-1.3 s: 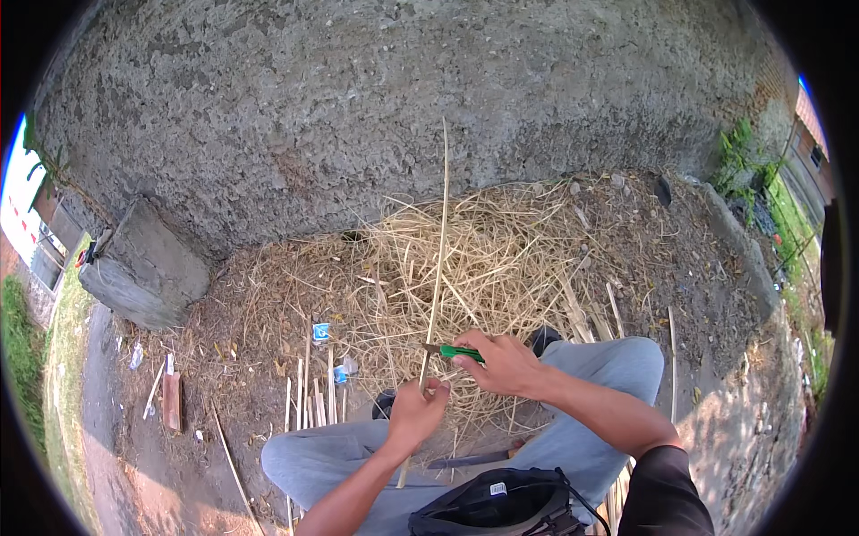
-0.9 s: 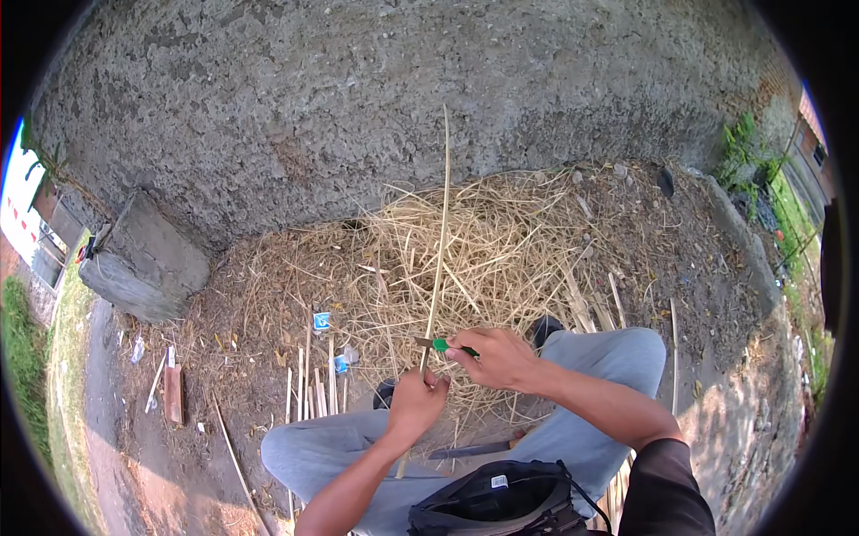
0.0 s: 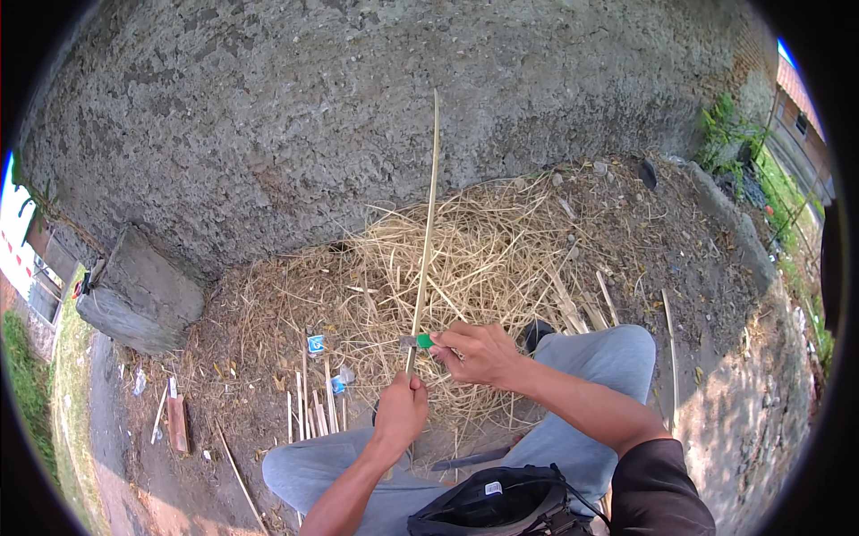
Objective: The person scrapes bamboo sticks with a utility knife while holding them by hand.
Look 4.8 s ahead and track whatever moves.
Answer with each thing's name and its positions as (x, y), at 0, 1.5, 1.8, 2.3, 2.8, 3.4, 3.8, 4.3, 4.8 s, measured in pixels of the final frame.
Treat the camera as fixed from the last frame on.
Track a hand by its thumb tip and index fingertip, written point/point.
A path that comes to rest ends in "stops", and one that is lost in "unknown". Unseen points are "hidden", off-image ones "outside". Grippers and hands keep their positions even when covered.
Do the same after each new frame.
long bamboo strip: (423, 281) (453, 281) (435, 286) (450, 284) (444, 300) (457, 352) (407, 315) (443, 259) (438, 284)
green utility knife: (435, 342) (499, 261) (480, 277) (482, 288) (478, 278) (546, 240) (474, 327) (437, 393) (438, 378)
left hand: (419, 384)/(414, 389) (399, 415)/(390, 423) (373, 434)/(363, 442) (368, 449)/(361, 451) (381, 471)/(374, 474) outside/(333, 535) (373, 496)/(360, 499) (410, 422)/(402, 437) (403, 430)/(397, 440)
right hand: (436, 351)/(436, 340) (499, 264)/(503, 259) (481, 283)/(485, 278) (483, 297)/(488, 292) (479, 286)/(481, 279) (543, 244)/(546, 247) (468, 334)/(472, 330) (441, 404)/(442, 390) (441, 388)/(443, 377)

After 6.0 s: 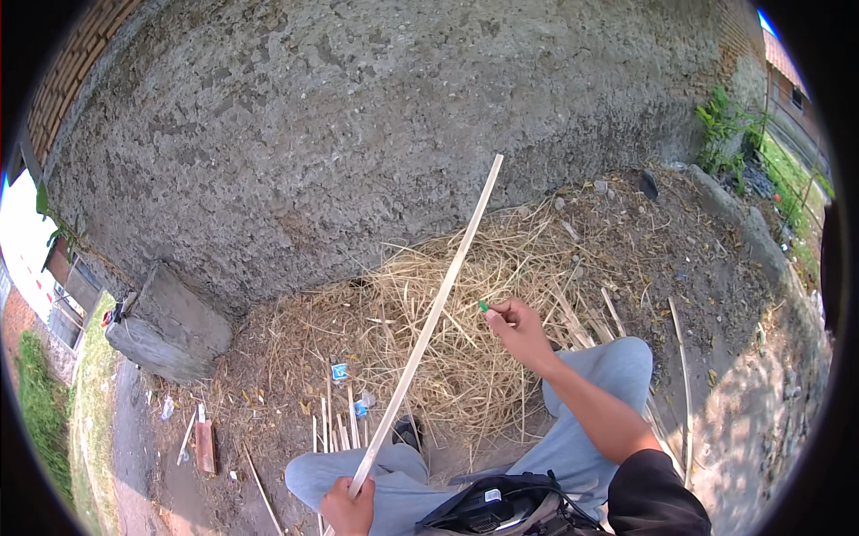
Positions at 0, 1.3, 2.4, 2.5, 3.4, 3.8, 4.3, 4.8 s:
long bamboo strip: (424, 338) (458, 328) (445, 322) (447, 322) (442, 375) (352, 358) (430, 322) (503, 269)
green utility knife: (491, 311) (475, 323) (433, 400) (434, 397) (516, 290) (502, 366) (465, 362) (500, 292)
left hand: (365, 480)/(357, 486) (393, 470)/(397, 484) (390, 448)/(384, 455) (392, 440)/(385, 446) (347, 524)/(344, 520) (307, 520)/(306, 525) (379, 440)/(369, 444) (434, 376)/(432, 386)
right hand: (491, 312)/(492, 316) (475, 330)/(480, 324) (436, 409)/(439, 398) (436, 407)/(440, 398) (517, 294)/(523, 295) (484, 352)/(489, 359) (448, 366)/(448, 358) (473, 306)/(470, 307)

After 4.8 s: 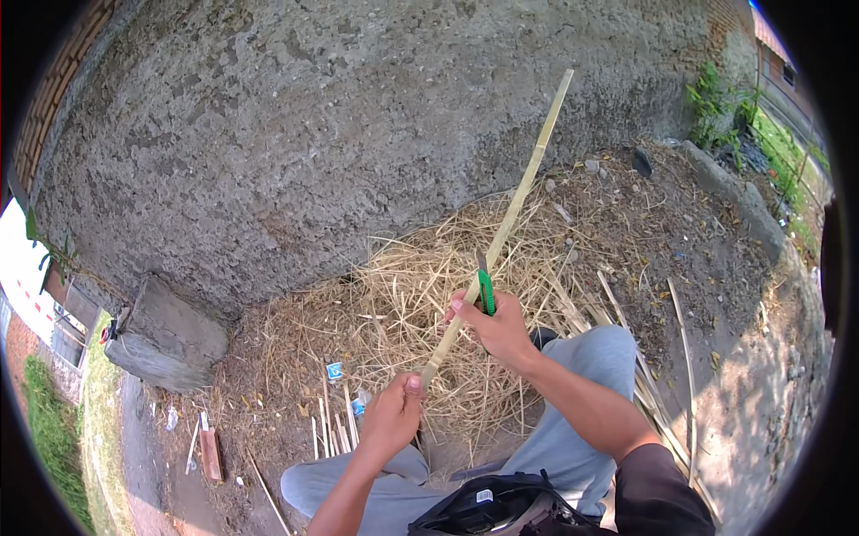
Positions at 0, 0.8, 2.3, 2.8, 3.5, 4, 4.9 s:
long bamboo strip: (489, 263) (442, 295) (452, 372) (431, 385) (380, 376) (422, 363) (433, 335)
green utility knife: (486, 288) (446, 359) (507, 282) (500, 290) (426, 381) (446, 357) (436, 360)
left hand: (420, 380)/(420, 389) (422, 369)/(429, 388) outside outside (362, 533)/outside (392, 526)/(387, 529) (411, 427)/(384, 397)
right hand: (457, 306)/(454, 305) (447, 367)/(445, 349) (508, 283)/(510, 280) (499, 293)/(501, 294) (424, 383)/(428, 377) (424, 372)/(438, 345) (413, 380)/(421, 369)

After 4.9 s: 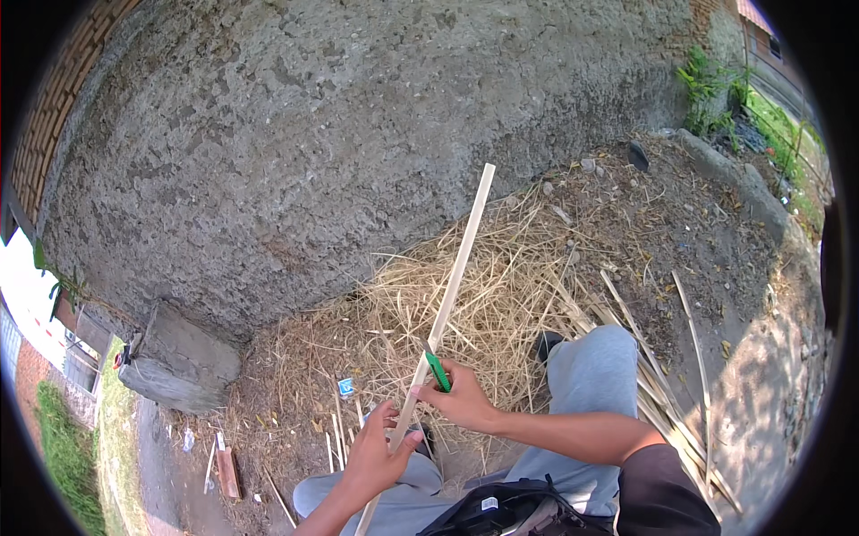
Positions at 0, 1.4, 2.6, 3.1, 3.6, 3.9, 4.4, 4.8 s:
long bamboo strip: (432, 346) (441, 380) (432, 391) (425, 390) (425, 388) (427, 388) (423, 393) (434, 400)
green utility knife: (438, 370) (473, 324) (443, 380) (443, 376) (448, 379) (457, 377) (456, 358) (475, 324)
left hand: (415, 435)/(388, 408) (438, 421)/(427, 413) (450, 415)/(441, 432) (458, 421)/(429, 423) (457, 424)/(427, 422) (456, 428)/(429, 422) (452, 441)/(428, 431) (452, 454)/(430, 443)
right hand: (415, 390)/(424, 379) (448, 330)/(455, 339) (444, 385)/(439, 372) (445, 383)/(442, 368) (443, 387)/(453, 375) (466, 377)/(468, 371) (465, 349)/(468, 346) (488, 324)/(487, 319)

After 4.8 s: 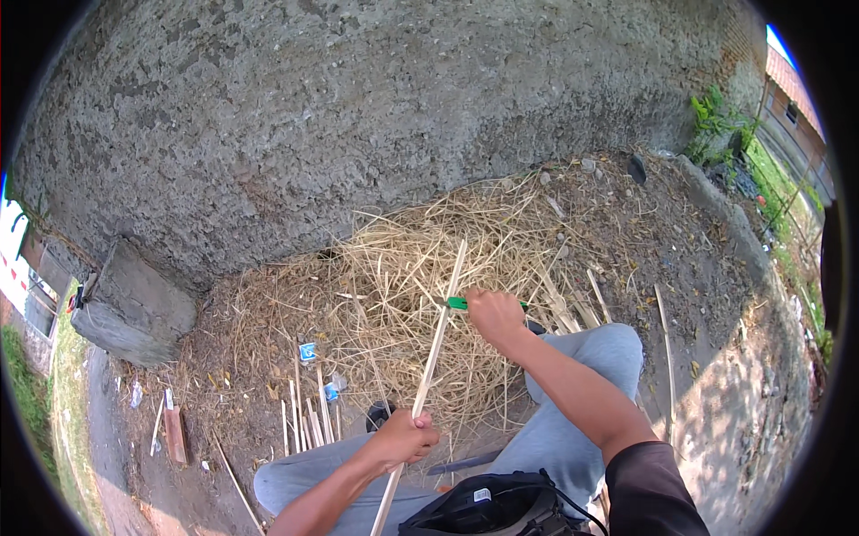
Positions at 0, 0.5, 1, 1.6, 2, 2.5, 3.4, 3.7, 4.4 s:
long bamboo strip: (424, 382) (431, 401) (402, 382) (405, 368) (410, 369) (409, 367) (408, 365) (433, 377) (418, 378)
green utility knife: (468, 303) (503, 294) (505, 277) (437, 355) (438, 353) (435, 344) (430, 335) (480, 280) (484, 253)
left hand: (440, 444)/(417, 432) (427, 464)/(407, 450) (415, 437)/(396, 435) (413, 393)/(409, 405) (417, 396)/(412, 403) (416, 391)/(412, 396) (416, 378)/(411, 384) (436, 403)/(429, 405) (413, 430)/(403, 438)
right hand: (483, 304)/(483, 299) (510, 300)/(510, 297) (513, 290)/(516, 288) (445, 356)/(447, 351) (445, 350)/(447, 343) (444, 336)/(444, 325) (435, 330)/(439, 331) (481, 283)/(482, 286) (490, 260)/(491, 260)

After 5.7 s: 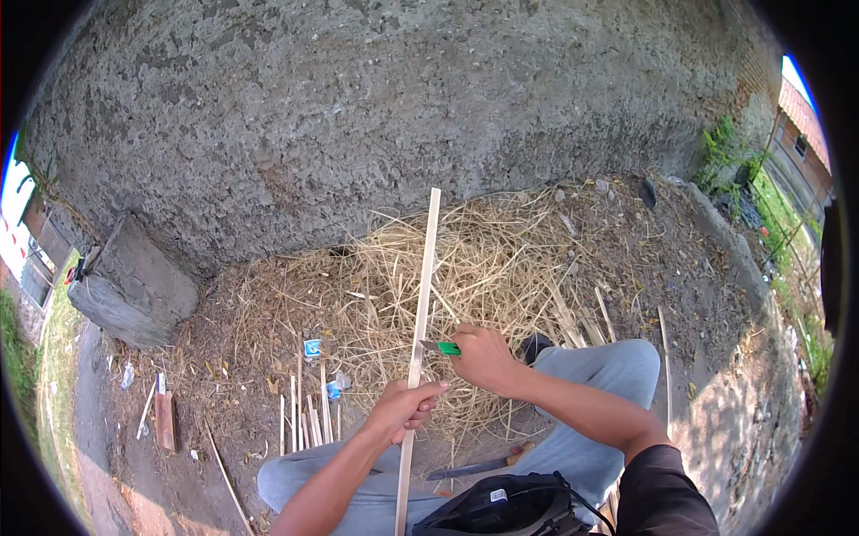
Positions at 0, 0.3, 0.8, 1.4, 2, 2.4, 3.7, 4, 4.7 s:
long bamboo strip: (416, 359) (407, 361) (422, 364) (433, 362) (442, 395) (413, 382) (436, 400) (434, 401) (372, 346)
green utility knife: (451, 348) (452, 350) (449, 356) (459, 342) (498, 286) (526, 277) (484, 346) (485, 345) (492, 318)
left hand: (443, 382)/(422, 398) (444, 381)/(420, 395) (445, 387)/(430, 399) (444, 398)/(434, 402) (439, 431)/(427, 435) (419, 439)/(400, 435) (453, 406)/(449, 406) (456, 400)/(452, 400) (343, 375)/(318, 349)
right hand: (456, 353)/(459, 350) (454, 355)/(459, 352) (454, 355)/(456, 357) (464, 335)/(467, 337) (502, 286)/(505, 288) (529, 285)/(530, 279) (478, 349)/(468, 338) (481, 344)/(466, 344) (483, 320)/(475, 310)

